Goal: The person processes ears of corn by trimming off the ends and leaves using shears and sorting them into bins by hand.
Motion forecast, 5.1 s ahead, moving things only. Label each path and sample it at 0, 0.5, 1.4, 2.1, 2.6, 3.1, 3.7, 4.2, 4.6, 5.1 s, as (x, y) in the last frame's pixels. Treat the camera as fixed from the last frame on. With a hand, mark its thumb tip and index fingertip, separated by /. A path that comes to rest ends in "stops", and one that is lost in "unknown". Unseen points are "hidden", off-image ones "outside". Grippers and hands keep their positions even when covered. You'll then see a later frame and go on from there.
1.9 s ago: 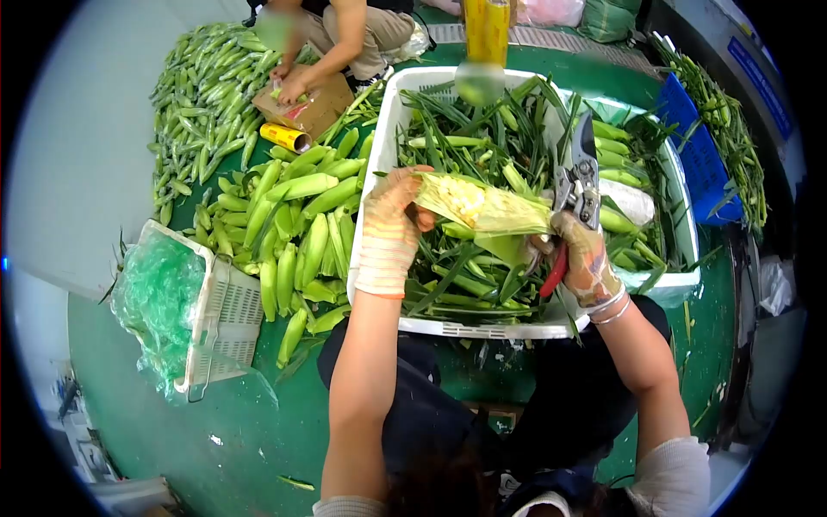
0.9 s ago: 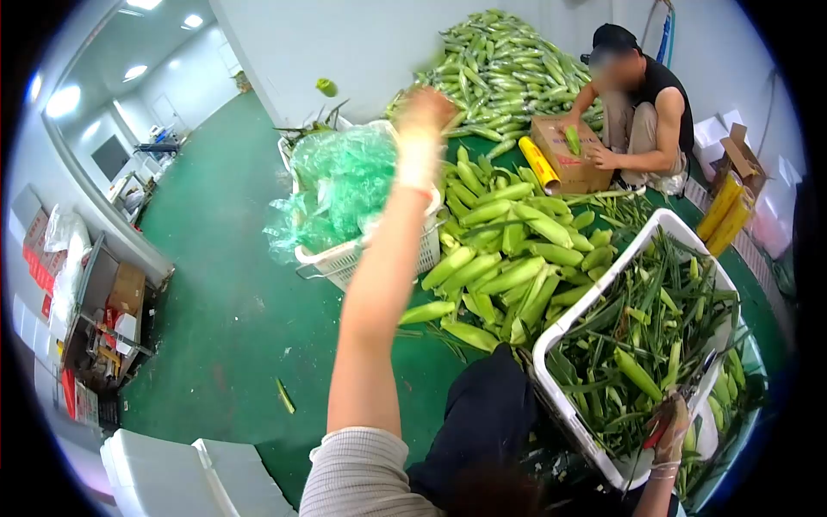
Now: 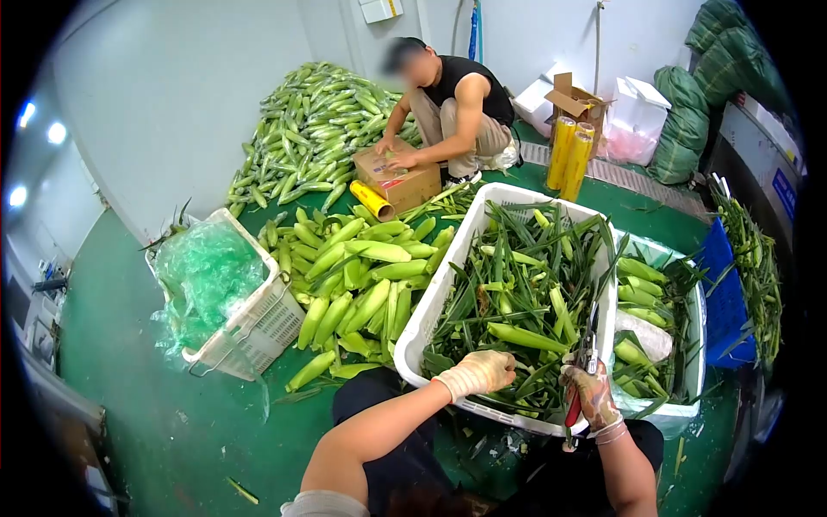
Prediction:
red-handled pruning shears: (583, 362) (574, 365) (572, 375) (572, 378) (577, 381) (605, 380) (586, 420) (590, 421) (590, 421) (598, 391)
left hand: (515, 372)/(510, 369) (513, 378)/(511, 373) (398, 310)/(399, 296) (464, 390)/(473, 403) (466, 382)/(470, 387) (470, 386)/(479, 394) (472, 391)/(474, 397) (473, 386)/(477, 403) (472, 388)/(474, 401) (484, 361)/(486, 373)
right hand: (569, 370)/(573, 359) (560, 370)/(563, 364) (559, 379)/(562, 372) (554, 391)/(561, 382) (558, 394)/(566, 383) (592, 392)/(606, 380) (572, 421)/(599, 402) (572, 423)/(606, 403) (573, 423)/(606, 402) (584, 395)/(613, 374)

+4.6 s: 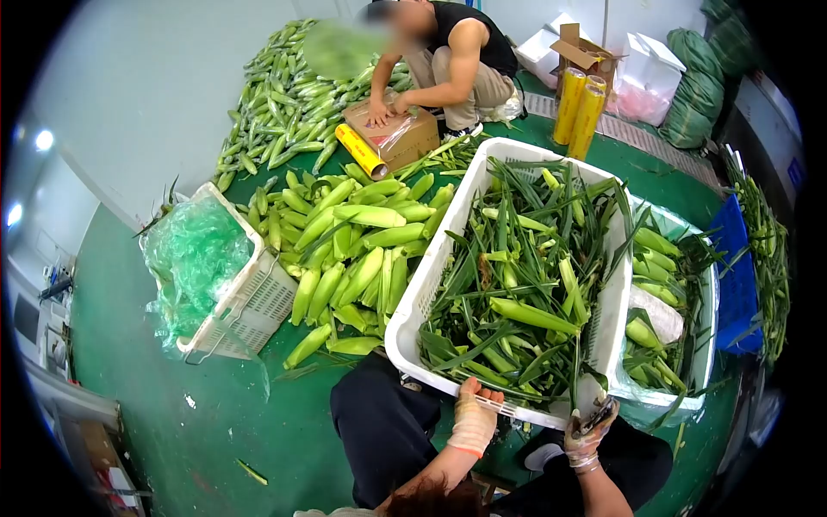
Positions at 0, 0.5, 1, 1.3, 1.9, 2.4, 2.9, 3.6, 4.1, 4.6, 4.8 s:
red-handled pruning shears: (597, 416) (607, 382) (626, 366) (644, 358) (636, 339) (728, 388) (630, 319) (683, 272) (530, 300) (544, 308) (552, 301)
white plastic basket of corn trimmings: (517, 282) (522, 258) (526, 264) stops
green corn ear: hidden hidden hidden hidden hidden hidden hidden (654, 240) (487, 207) (487, 243) (504, 271)
left hand: (472, 376)/(474, 391) (486, 346)/(488, 359) (492, 465)/(486, 459) (480, 469)/(470, 461) (486, 451)/(475, 448) (535, 421)/(538, 410) (547, 332)/(549, 324) (602, 272)/(616, 280) (442, 180)/(452, 184) (508, 229)/(506, 228) (525, 278)/(521, 278)
right hand: (579, 416)/(616, 398) (593, 385)/(624, 364) (604, 374)/(634, 348) (617, 377)/(637, 346) (618, 352)/(640, 323) (718, 378)/(723, 375) (640, 327)/(641, 326) (696, 246)/(695, 242) (506, 312)/(543, 291) (524, 325)/(540, 309) (537, 324)/(549, 295)

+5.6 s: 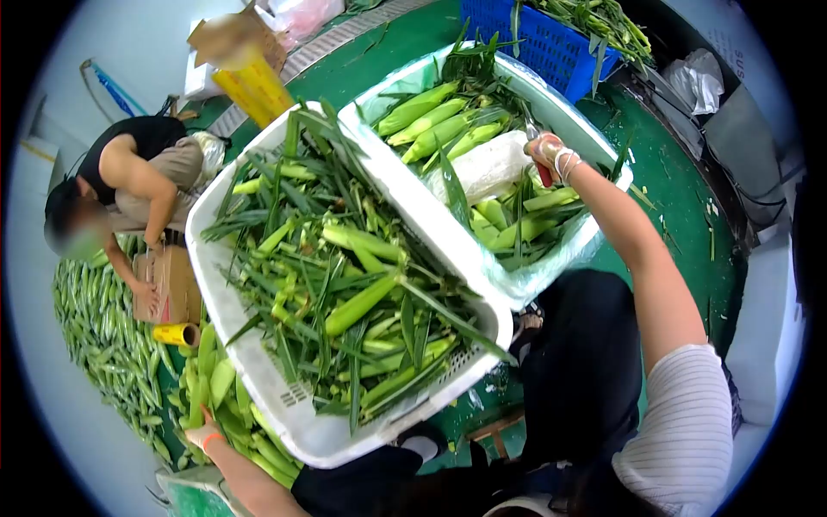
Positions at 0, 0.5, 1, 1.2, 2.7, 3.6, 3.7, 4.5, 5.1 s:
red-handled pruning shears: (535, 142) (536, 142) (533, 143) (532, 139) outside (551, 162) (522, 191) (279, 275) (357, 393)
green corn ear with long leaves: hidden hidden hidden hidden hidden (528, 226) (528, 226) (271, 251) (260, 331)
left hand: (179, 424)/(190, 413) (239, 351)/(249, 349) (492, 184)/(484, 174) (446, 183)/(440, 184) unknown

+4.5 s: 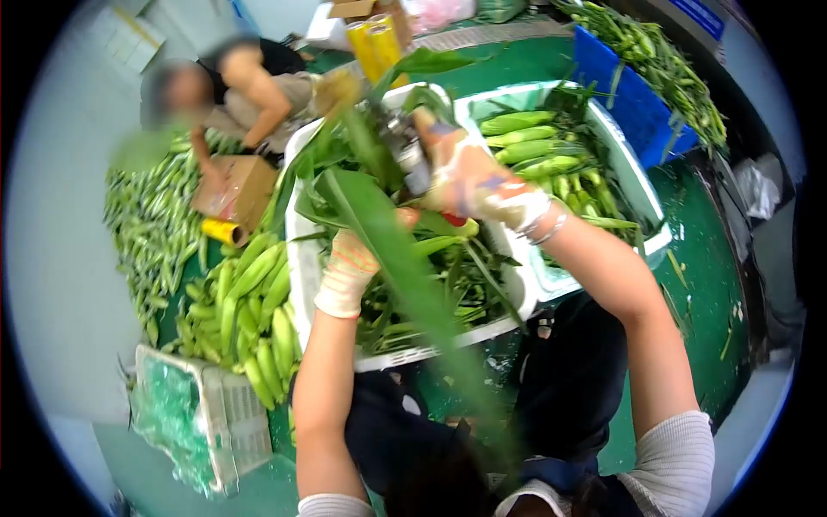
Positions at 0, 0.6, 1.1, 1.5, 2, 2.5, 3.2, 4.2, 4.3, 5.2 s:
red-handled pruning shears: (413, 165) (399, 302) (385, 287) (388, 303) (406, 281) (379, 263) (385, 272) (425, 275) (422, 275) (484, 231)
green corn ear with long leaves: (368, 181) (329, 240) (330, 241) (319, 245) (324, 250) (338, 264) (369, 267) (373, 285) (367, 286) (254, 273)
left hand: (393, 227)/(395, 204) (237, 257)/(251, 255) (238, 266)/(255, 255) (232, 271)/(249, 263) (240, 263)/(254, 252) (256, 241)/(269, 236) (296, 225)/(310, 226) (372, 306)/(359, 270) (361, 308)/(356, 272) (247, 276)/(250, 274)
right hand: (407, 175)/(416, 141) (381, 323)/(403, 307) (370, 314)/(392, 286) (368, 324)/(384, 300) (413, 297)/(420, 284) (367, 290)/(375, 246) (377, 302)/(394, 259) (418, 306)/(420, 284) (420, 305)/(424, 294) (481, 246)/(493, 239)

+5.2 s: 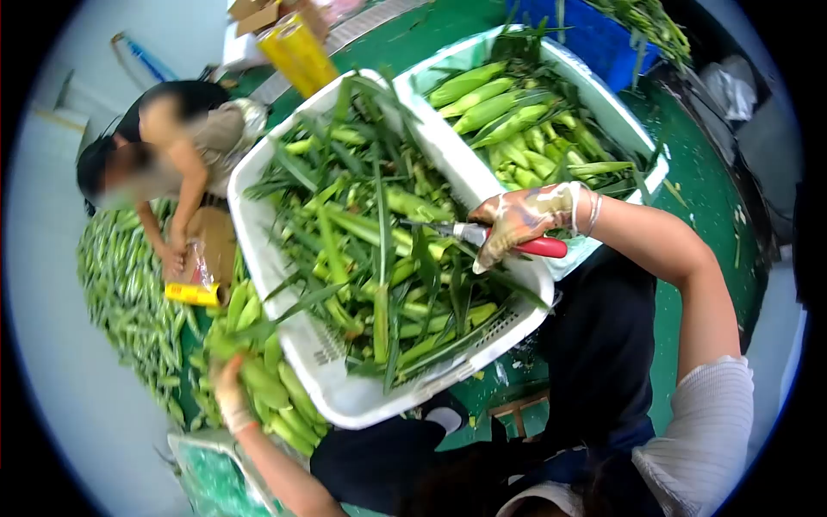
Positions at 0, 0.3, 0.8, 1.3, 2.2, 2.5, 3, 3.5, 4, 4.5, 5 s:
red-handled pruning shears: (476, 234) (521, 124) (531, 113) (421, 262) (406, 310) (375, 303) (399, 291) (413, 247) (405, 325) (384, 300) (402, 269)
green corn ear with long leaves: (239, 346) (230, 370) hidden hidden hidden hidden hidden hidden hidden hidden hidden
green corn ear with loose husk: (512, 125) (512, 125) (509, 124) (392, 327) (305, 306) (323, 307) (343, 315) (303, 350) (365, 347) (325, 381) (214, 358)
left hand: (233, 357)/(235, 350) (184, 347)/(188, 358) (307, 305)/(306, 285) (304, 300)/(331, 264) (254, 301)/(265, 297) (279, 295)/(285, 289) (279, 305)/(300, 280) (270, 308)/(279, 308) (377, 328)/(361, 310) (313, 365)/(315, 362) (193, 399)/(196, 386)
right hand: (478, 256)/(488, 237) (505, 127)/(517, 134) (517, 114)/(519, 123) (432, 296)/(428, 293) (407, 337)/(411, 315) (382, 340)/(377, 283) (392, 332)/(393, 316) (416, 272)/(429, 241) (414, 351)/(400, 308) (374, 344)/(365, 299) (406, 296)/(415, 260)

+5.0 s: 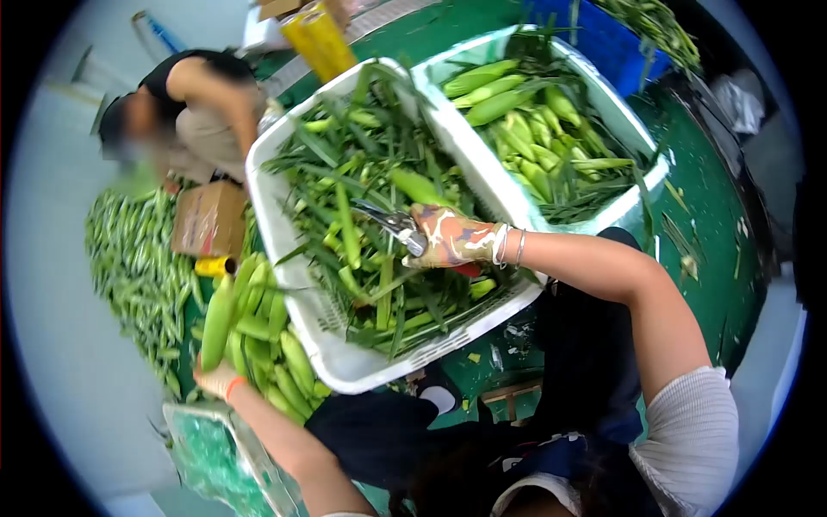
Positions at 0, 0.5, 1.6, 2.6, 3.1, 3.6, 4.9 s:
red-handled pruning shears: (408, 235) (398, 313) (317, 280) (479, 125) (503, 109) (506, 154) (375, 281)
green corn ear with loose husk: (220, 321) (259, 282) (255, 332) (228, 348) hidden hidden hidden
large green corn ear: (499, 106) (499, 106) (499, 106) (499, 106) (489, 112) (453, 176) (309, 286)
left hand: (195, 360)/(199, 348) (183, 309)/(199, 319) (181, 326)/(198, 339) (215, 380)/(221, 368) (221, 264)/(231, 263) (336, 227)/(356, 215) (218, 277)/(246, 264)
right hand: (411, 259)/(421, 228) (393, 344)/(400, 313) (312, 314)/(319, 290) (460, 142)/(475, 128) (493, 104)/(494, 114) (506, 191)/(498, 185) (373, 325)/(371, 276)

